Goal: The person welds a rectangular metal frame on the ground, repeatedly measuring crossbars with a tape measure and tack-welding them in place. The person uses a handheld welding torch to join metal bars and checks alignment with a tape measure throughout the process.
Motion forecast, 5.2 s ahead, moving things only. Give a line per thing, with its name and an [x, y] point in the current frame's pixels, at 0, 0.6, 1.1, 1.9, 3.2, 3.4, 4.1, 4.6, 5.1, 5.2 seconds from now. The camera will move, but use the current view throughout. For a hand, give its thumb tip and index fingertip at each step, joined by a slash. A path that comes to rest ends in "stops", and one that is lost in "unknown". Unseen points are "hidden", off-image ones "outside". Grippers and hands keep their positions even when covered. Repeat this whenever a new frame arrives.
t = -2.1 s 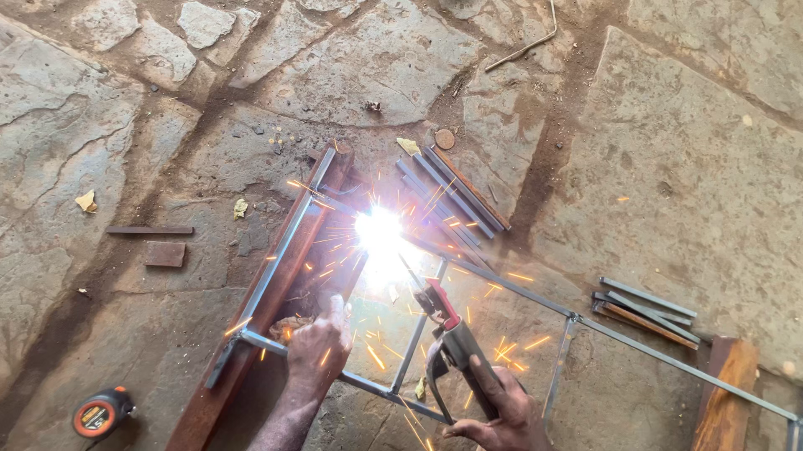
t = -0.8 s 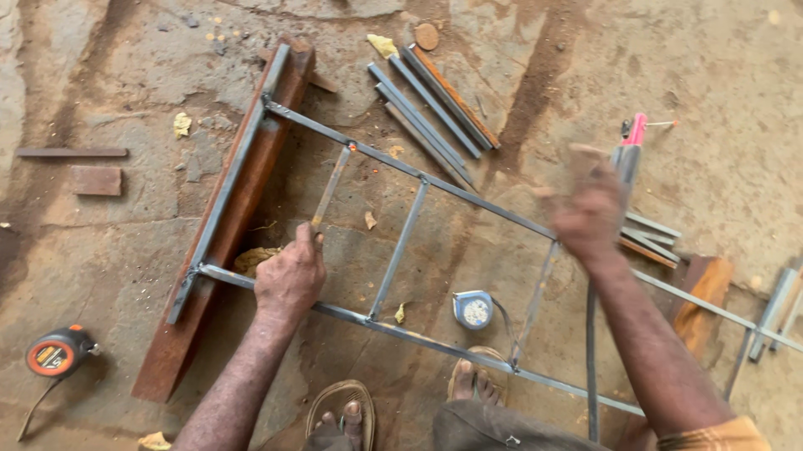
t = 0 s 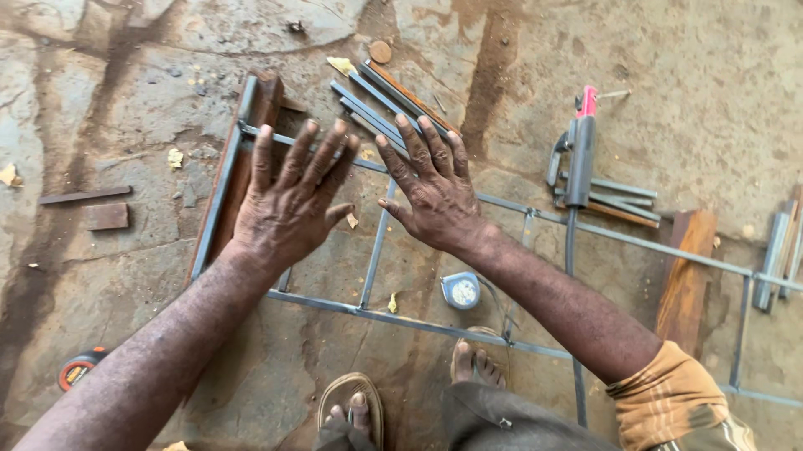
blue and silver tape measure: [460, 291] [456, 278] [417, 238] [444, 216] [453, 219] [455, 258] [453, 296] [457, 292] [460, 289] [471, 285]
left hand: [358, 212]/[357, 141] [316, 203]/[270, 128] [380, 225]/[374, 225] [249, 174]/[192, 125] [234, 198]/[250, 170] [223, 257]/[223, 240] [293, 277]/[293, 290] [299, 286]/[297, 290] [293, 286]/[284, 295] [294, 284]/[279, 288]
right hand: [380, 205]/[380, 140] [446, 297]/[436, 246] [425, 213]/[399, 211] [433, 226]/[410, 192] [444, 233]/[425, 210] [447, 265]/[432, 250] [444, 301]/[422, 287] [454, 299]/[430, 288] [457, 296]/[434, 283] [466, 292]/[447, 278]

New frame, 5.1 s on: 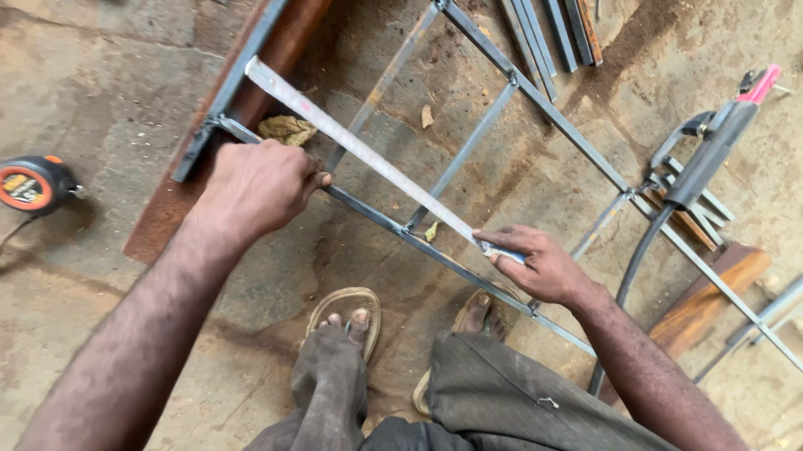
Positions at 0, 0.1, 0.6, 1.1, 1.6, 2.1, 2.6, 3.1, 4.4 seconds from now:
blue and silver tape measure: [506, 253] [518, 253] [548, 296] [524, 298] [528, 293] [527, 293] [547, 284] [516, 265] [457, 241]
short steel crossbar with a rust patch: [381, 88] [381, 88] [368, 90] [366, 98] [359, 107] [372, 104] [380, 99] [377, 87] [376, 89]
left hand: [324, 183]/[304, 187] [326, 183]/[303, 179] [338, 215]/[318, 148] [335, 210]/[322, 159] [334, 203]/[321, 147] [334, 207]/[323, 160] [352, 184]/[331, 191] [340, 170]/[325, 181] [334, 170]/[323, 179]
right hand: [500, 259]/[477, 235] [510, 258]/[493, 234] [547, 302]/[523, 276] [518, 299]/[497, 272] [522, 297]/[497, 270] [523, 295]/[503, 277] [542, 284]/[529, 265] [507, 267]/[494, 244] [447, 243]/[440, 219]

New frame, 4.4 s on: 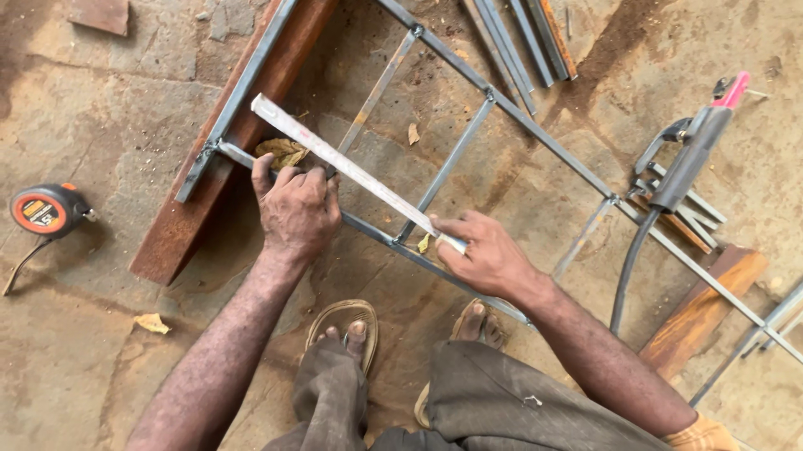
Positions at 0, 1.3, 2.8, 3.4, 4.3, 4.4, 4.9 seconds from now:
black and pink welding electrode holder: [696, 149] [696, 149] [696, 149] [696, 149] [760, 115] [758, 115] [523, 208]
blue and silver tape measure: [454, 243] [443, 235] [529, 266] [512, 252] [514, 273] stops
left hand: [335, 179]/[324, 187] [338, 180]/[327, 190] [332, 173]/[324, 180] [332, 176]/[322, 175] [330, 174]/[318, 165] stops
right hand: [445, 245]/[437, 223] [441, 238]/[433, 215] [518, 272]/[499, 253] [486, 256]/[491, 214] [702, 125]/[732, 119] [693, 145]/[711, 136] [502, 234]/[535, 173]

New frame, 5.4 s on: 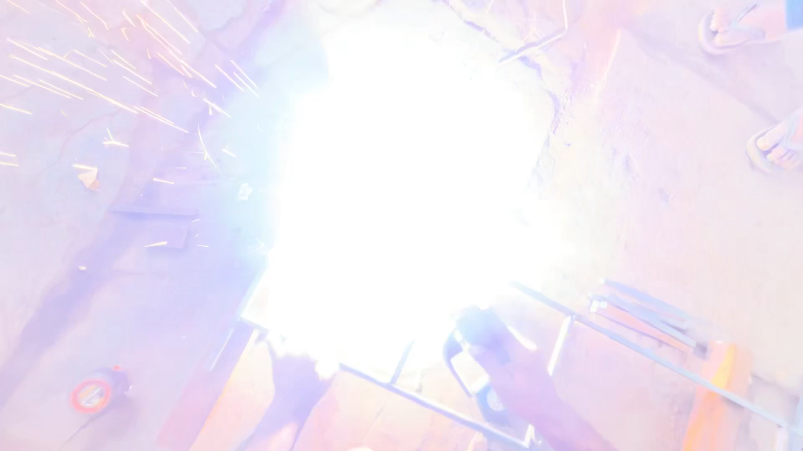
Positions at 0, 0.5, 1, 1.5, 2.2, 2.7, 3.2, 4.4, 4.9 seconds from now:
black and pink welding electrode holder: [483, 341] [470, 333] [471, 333] [468, 328] [606, 257] [596, 256] stops
blue and silver tape measure: [489, 389] [489, 389] [489, 389] [489, 389] [489, 389] [492, 387] [474, 356] [441, 383] [481, 400]
left hand: [329, 330]/[318, 321] [329, 338]/[327, 328] [333, 335]/[328, 336] [333, 337]/[328, 340] [343, 345]/[335, 343] [346, 341]/[336, 347] [351, 349]/[341, 316] [445, 401]/[443, 395] [330, 372]/[334, 372]
right hand: [470, 346]/[481, 308] [467, 353]/[477, 303] [468, 355]/[478, 308] [466, 352]/[477, 304] [595, 267]/[618, 244] [520, 431]/[496, 388] [495, 353]/[472, 338] [464, 427]/[447, 393] [516, 426]/[495, 400]

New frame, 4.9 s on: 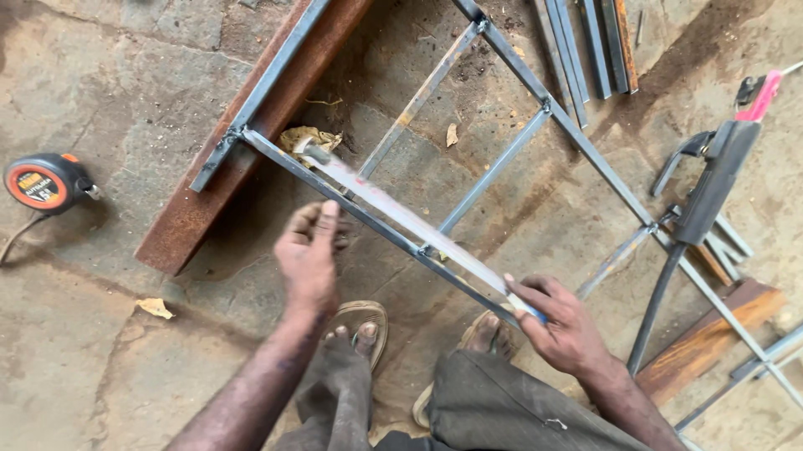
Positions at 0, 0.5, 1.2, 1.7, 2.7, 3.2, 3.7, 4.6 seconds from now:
blue and silver tape measure: [528, 308] [485, 285] [488, 279] [480, 278] [486, 275] [547, 298] [559, 299] [561, 299]
short steel crossbar with a rust patch: [412, 110] [404, 110] [406, 113] [403, 116] [399, 121] [391, 129] stops
left hand: [330, 205]/[333, 204] [353, 210]/[354, 203] [352, 202]/[350, 199] unknown
right hand: [521, 312]/[508, 281] [482, 293]/[470, 263] [491, 289]/[474, 269] [485, 284]/[469, 265] [489, 281]/[462, 249] [555, 316]/[521, 285] [549, 312]/[516, 281] [548, 311]/[516, 282]

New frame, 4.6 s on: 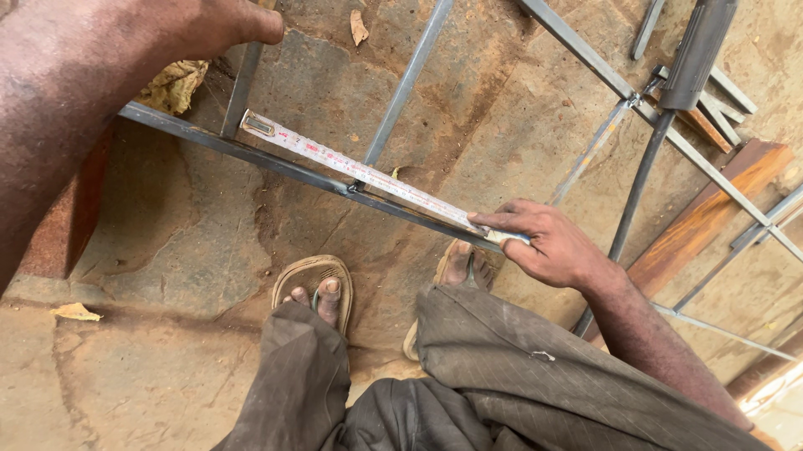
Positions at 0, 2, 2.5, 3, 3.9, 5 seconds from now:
black and pink welding electrode holder: [705, 31] [735, 109] [420, 308] [402, 308] [394, 298] [396, 289]
blue and silver tape measure: [508, 237] [451, 231] stops
short steel crossbar with a rust patch: [253, 53] hidden hidden [247, 45] [243, 20] [250, 8]
right hand: [513, 244]/[474, 217] [762, 99]/[735, 106] [429, 385]/[435, 263] [413, 377]/[412, 262] [402, 370]/[409, 249] [411, 358]/[411, 251]

